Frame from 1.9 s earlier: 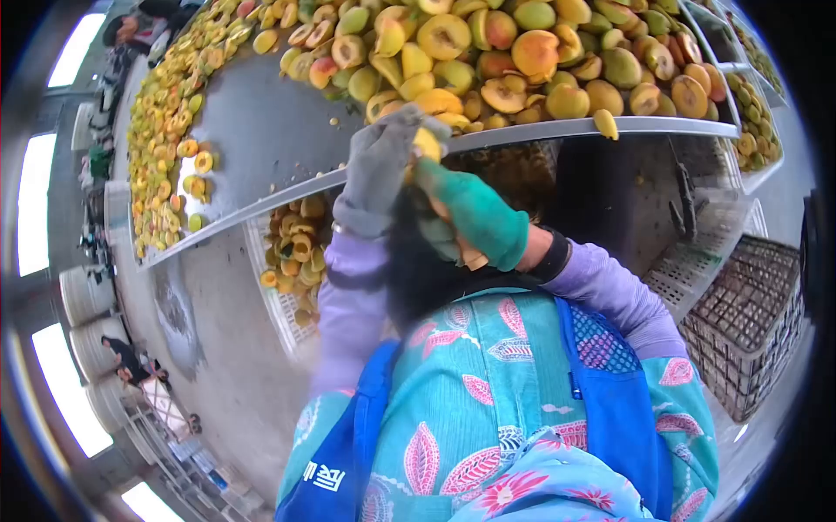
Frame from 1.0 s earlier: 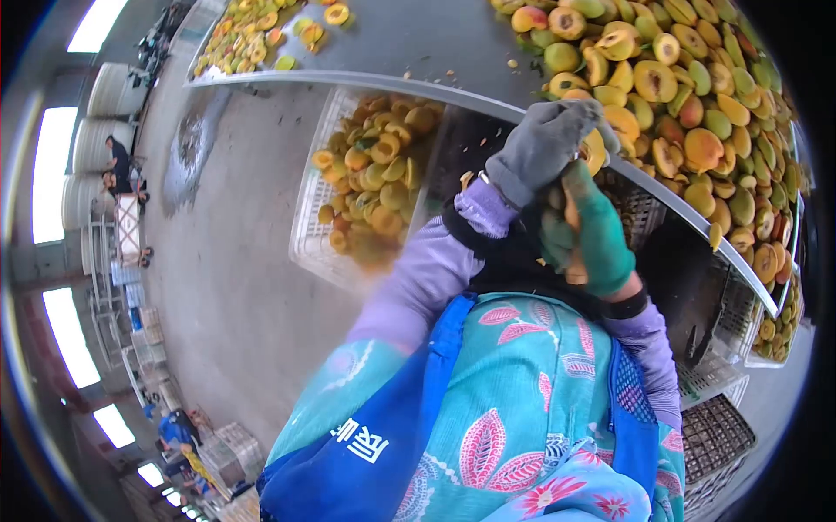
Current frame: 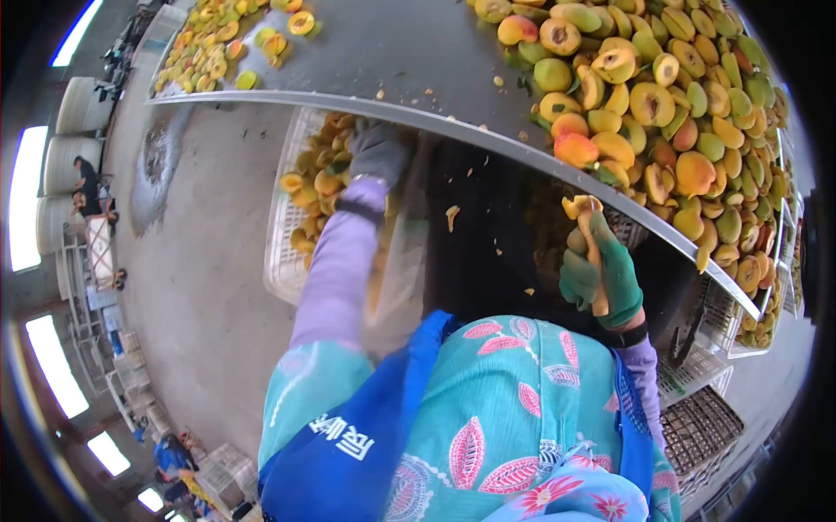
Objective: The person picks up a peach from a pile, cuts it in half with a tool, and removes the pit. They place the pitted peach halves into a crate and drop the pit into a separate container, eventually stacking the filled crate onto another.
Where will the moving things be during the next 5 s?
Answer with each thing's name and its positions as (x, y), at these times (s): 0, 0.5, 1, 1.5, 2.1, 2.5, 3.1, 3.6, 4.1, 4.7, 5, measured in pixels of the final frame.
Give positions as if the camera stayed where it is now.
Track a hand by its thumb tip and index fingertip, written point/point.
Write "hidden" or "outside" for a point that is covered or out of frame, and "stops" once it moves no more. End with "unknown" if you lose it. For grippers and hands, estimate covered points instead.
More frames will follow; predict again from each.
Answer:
wooden-handled pitting tool: (590, 248) (538, 240) (568, 254) (563, 253) (558, 240) (569, 259) (548, 242) (640, 231) (624, 189) (604, 198) (603, 206)
white plastic crate of peach halves: (333, 209) (333, 209) (343, 211) (353, 206) (346, 202) (361, 197) (353, 209) stops
yellow peach half: hidden hidden hidden hidden hidden hidden hidden (508, 3) (620, 161) (626, 178) (625, 187)
left hand: (396, 142)/(385, 123) (347, 238)/(323, 213) (309, 294)/(313, 292) (327, 289)/(330, 289) (315, 277)/(321, 276) (343, 281)/(347, 277) (282, 250)/(271, 245) (530, 38)/(537, 19) (630, 152)/(627, 129) (624, 148)/(627, 147) (623, 158)/(628, 154)
right hand: (602, 216)/(581, 245) (541, 197)/(529, 231) (574, 205)/(558, 234) (562, 206)/(556, 235) (557, 197)/(551, 218) (569, 213)/(556, 242) (535, 208)/(531, 222) (633, 210)/(624, 214) (615, 201)/(616, 200) (602, 206)/(597, 213) (601, 207)/(591, 210)

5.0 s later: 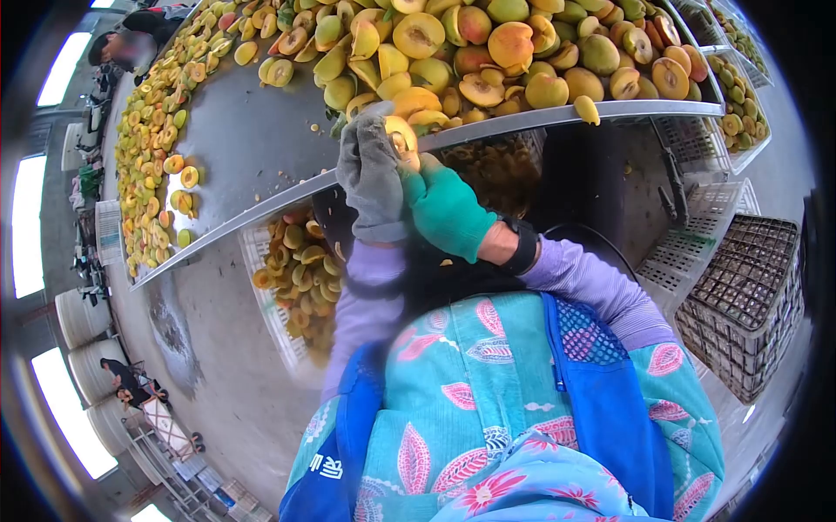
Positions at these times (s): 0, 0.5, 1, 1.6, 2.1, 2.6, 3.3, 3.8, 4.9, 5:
wooden-handled pitting tool: (410, 162) (413, 152) (409, 165) (410, 244) (407, 209) (397, 199) (442, 184) (411, 140) (418, 156) (423, 155)
yellow peach half: (398, 136) (392, 132) (396, 138) (406, 162) (334, 202) hidden hidden hidden hidden hidden
yellow peach half: hidden hidden hidden hidden hidden hidden hidden (388, 131) (410, 136) (410, 137)
left hand: (366, 121)/(381, 110) (359, 111)/(377, 106) (373, 121)/(387, 115) (383, 136)/(406, 137) (293, 198)/(324, 185) (291, 237)/(284, 234) (346, 94)/(328, 91) (335, 120)/(375, 91) (386, 106)/(401, 105) (400, 102)/(415, 113)
right hand: (400, 167)/(409, 172) (399, 162)/(419, 164) (396, 165)/(401, 175) (385, 184)/(394, 221) (407, 176)/(408, 219) (390, 170)/(398, 209) (423, 133)/(420, 170) (405, 152)/(417, 154) (401, 158)/(406, 170) (405, 155)/(406, 180)

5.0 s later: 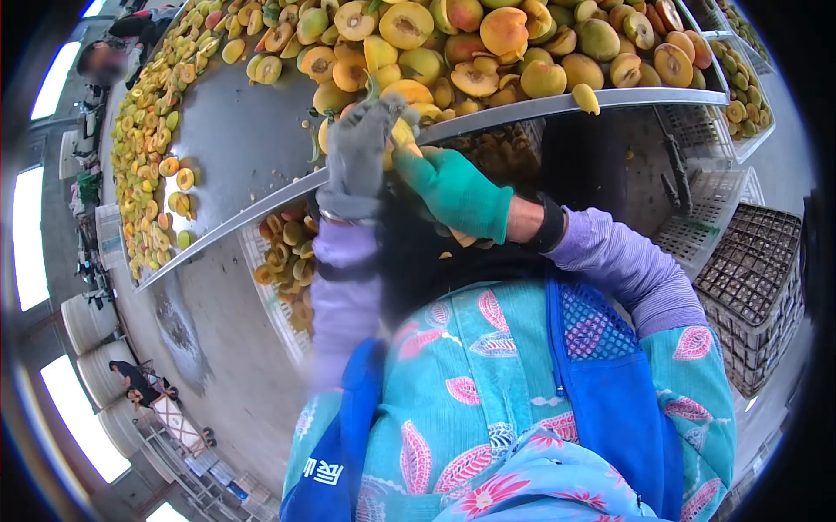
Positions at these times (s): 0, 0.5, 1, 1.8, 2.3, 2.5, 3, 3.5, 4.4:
wooden-handled pitting tool: (413, 153) (415, 142) (410, 132) (446, 206) (442, 196) (420, 191) (410, 207) (424, 190) (398, 116)
yellow peach half: (400, 134) (403, 125) (402, 114) (415, 115) (424, 116) (397, 131) hidden hidden hidden
yellow peach half: (327, 136) (327, 136) (327, 136) (327, 136) (327, 136) (327, 136) (327, 136) (327, 136) (369, 127)
left hand: (387, 99)/(404, 109) (398, 95)/(415, 106) (378, 79)/(399, 87) (427, 91)/(433, 90) (422, 92)/(443, 98) (341, 113)/(394, 107) (305, 210)/(296, 201) (280, 197)/(272, 184) (347, 124)/(362, 98)
right hand: (393, 155)/(397, 178) (405, 146)/(419, 160) (399, 137)/(411, 145) (413, 123)/(409, 175) (408, 126)/(414, 172) (403, 147)/(414, 195) (397, 171)/(399, 207) (399, 139)/(406, 173) (384, 121)/(403, 130)

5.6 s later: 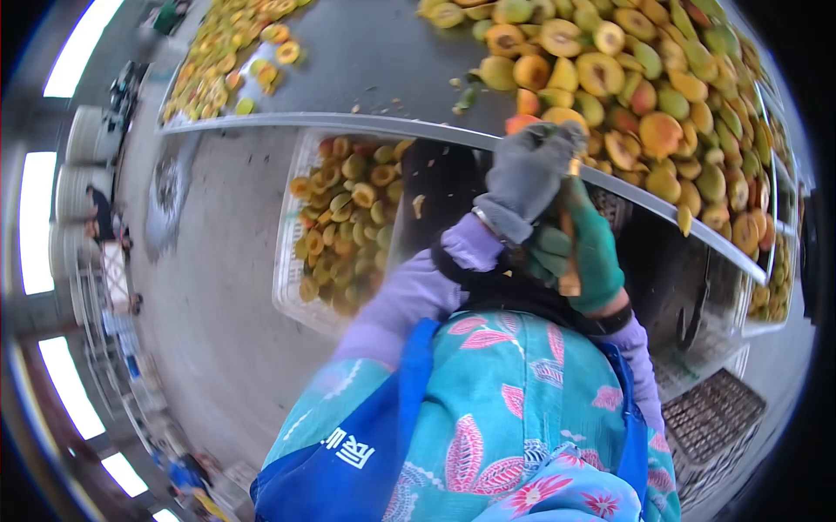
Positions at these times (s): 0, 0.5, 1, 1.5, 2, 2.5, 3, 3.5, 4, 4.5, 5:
wooden-handled pitting tool: (570, 238) (525, 217) (556, 212) (599, 235) (586, 150) (558, 141) (554, 150) (556, 162) (567, 164) (589, 230) (577, 227)
yellow peach half: (573, 159) (559, 147) (559, 145) hidden hidden hidden hidden hidden hidden hidden hidden
yellow peach half: hidden hidden hidden hidden hidden (506, 95) (539, 119) (552, 136) (578, 145) (583, 157) hidden
left hand: (565, 129)/(572, 136) (552, 122)/(563, 139) (526, 118)/(557, 127) (534, 96)/(555, 90) (531, 124)/(534, 105) (505, 85)/(513, 79) (531, 81)/(548, 85) (543, 106)/(552, 109) (572, 109)/(580, 118) (586, 117)/(592, 147) (506, 94)/(506, 69)
right hand: (570, 182)/(550, 203) (537, 165)/(512, 193) (574, 175)/(555, 206) (606, 183)/(582, 213) (582, 146)/(563, 163) (555, 145)/(550, 156) (548, 153)/(547, 161) (552, 165)/(547, 171) (563, 164)/(544, 170) (591, 176)/(579, 214) (584, 175)/(558, 202)

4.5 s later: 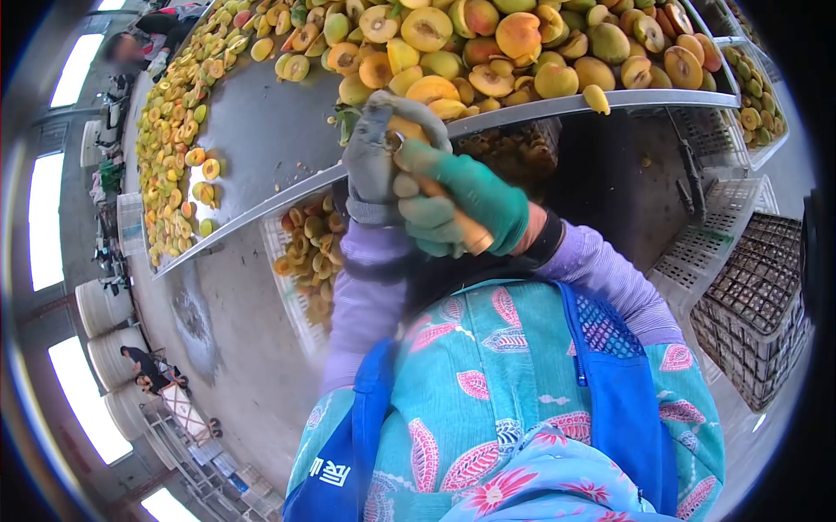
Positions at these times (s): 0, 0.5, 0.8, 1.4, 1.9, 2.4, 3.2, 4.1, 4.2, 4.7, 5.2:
wooden-handled pitting tool: (439, 194) (457, 188) (413, 121) (391, 127) (408, 136) (433, 196) (465, 180) (409, 142) (414, 143) (441, 205) (442, 199)
yellow peach half: (355, 89) (355, 89) (327, 98) (368, 116) (396, 115) (402, 128) hidden hidden hidden hidden hidden
yellow peach half: hidden hidden hidden (357, 79) (357, 79) (357, 79) (336, 58) (392, 122) (401, 123) (417, 124) (312, 225)
left hand: (376, 101)/(417, 113) (354, 112)/(343, 91) (313, 91)/(334, 77) (346, 111)/(364, 92) (367, 96)/(390, 88) (366, 92)/(407, 95) (349, 75)/(346, 61) (357, 106)/(377, 99) (368, 103)/(387, 99) (397, 91)/(417, 101) (314, 190)/(311, 183)
right hand: (411, 146)/(414, 189) (432, 140)/(429, 178) (404, 140)/(421, 139) (380, 132)/(398, 139) (392, 142)/(401, 155) (398, 142)/(398, 185) (444, 130)/(441, 169) (398, 156)/(420, 159) (404, 156)/(422, 158) (412, 141)/(408, 176) (421, 159)/(423, 197)

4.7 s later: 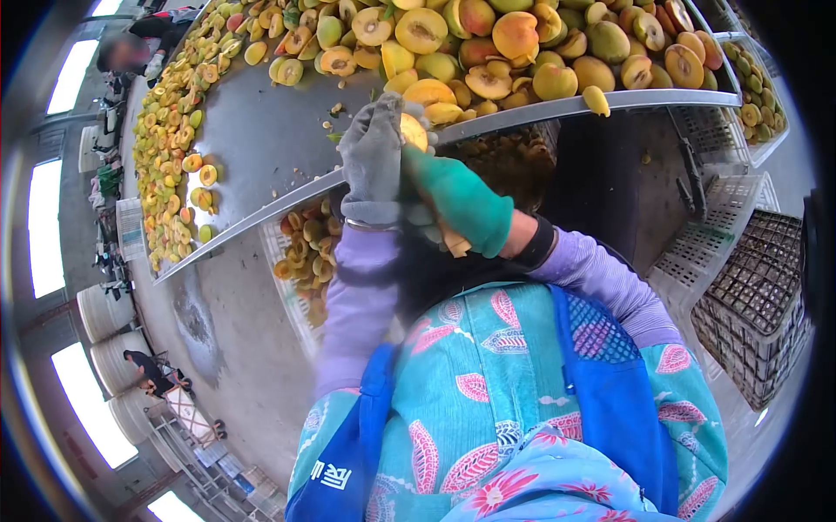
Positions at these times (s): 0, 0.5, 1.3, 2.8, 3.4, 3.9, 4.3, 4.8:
wooden-handled pitting tool: (438, 215) (439, 209) (430, 103) (434, 208) (402, 230) (459, 202) (429, 119) (396, 150)
yellow peach half: (411, 133) (310, 235) hidden hidden hidden hidden hidden hidden
yellow-orange peach half: (428, 94) (428, 94) (381, 84) (415, 127) (389, 167) hidden hidden hidden
yellow peach half: hidden hidden hidden hidden (379, 105) (379, 105) (353, 111) (380, 144)
left hand: (391, 98)/(411, 107) (310, 199)/(307, 191) (371, 88)/(372, 70) (400, 89)/(413, 98) (396, 132)/(399, 136) (316, 187)/(310, 197) (367, 120)/(354, 91) (347, 121)/(384, 111)
right hand: (407, 150)/(404, 186) (417, 169)/(420, 207) (425, 115)/(446, 116) (402, 149)/(402, 186) (364, 181)/(369, 216) (436, 160)/(436, 193) (417, 127)/(425, 142) (387, 165)/(409, 162)

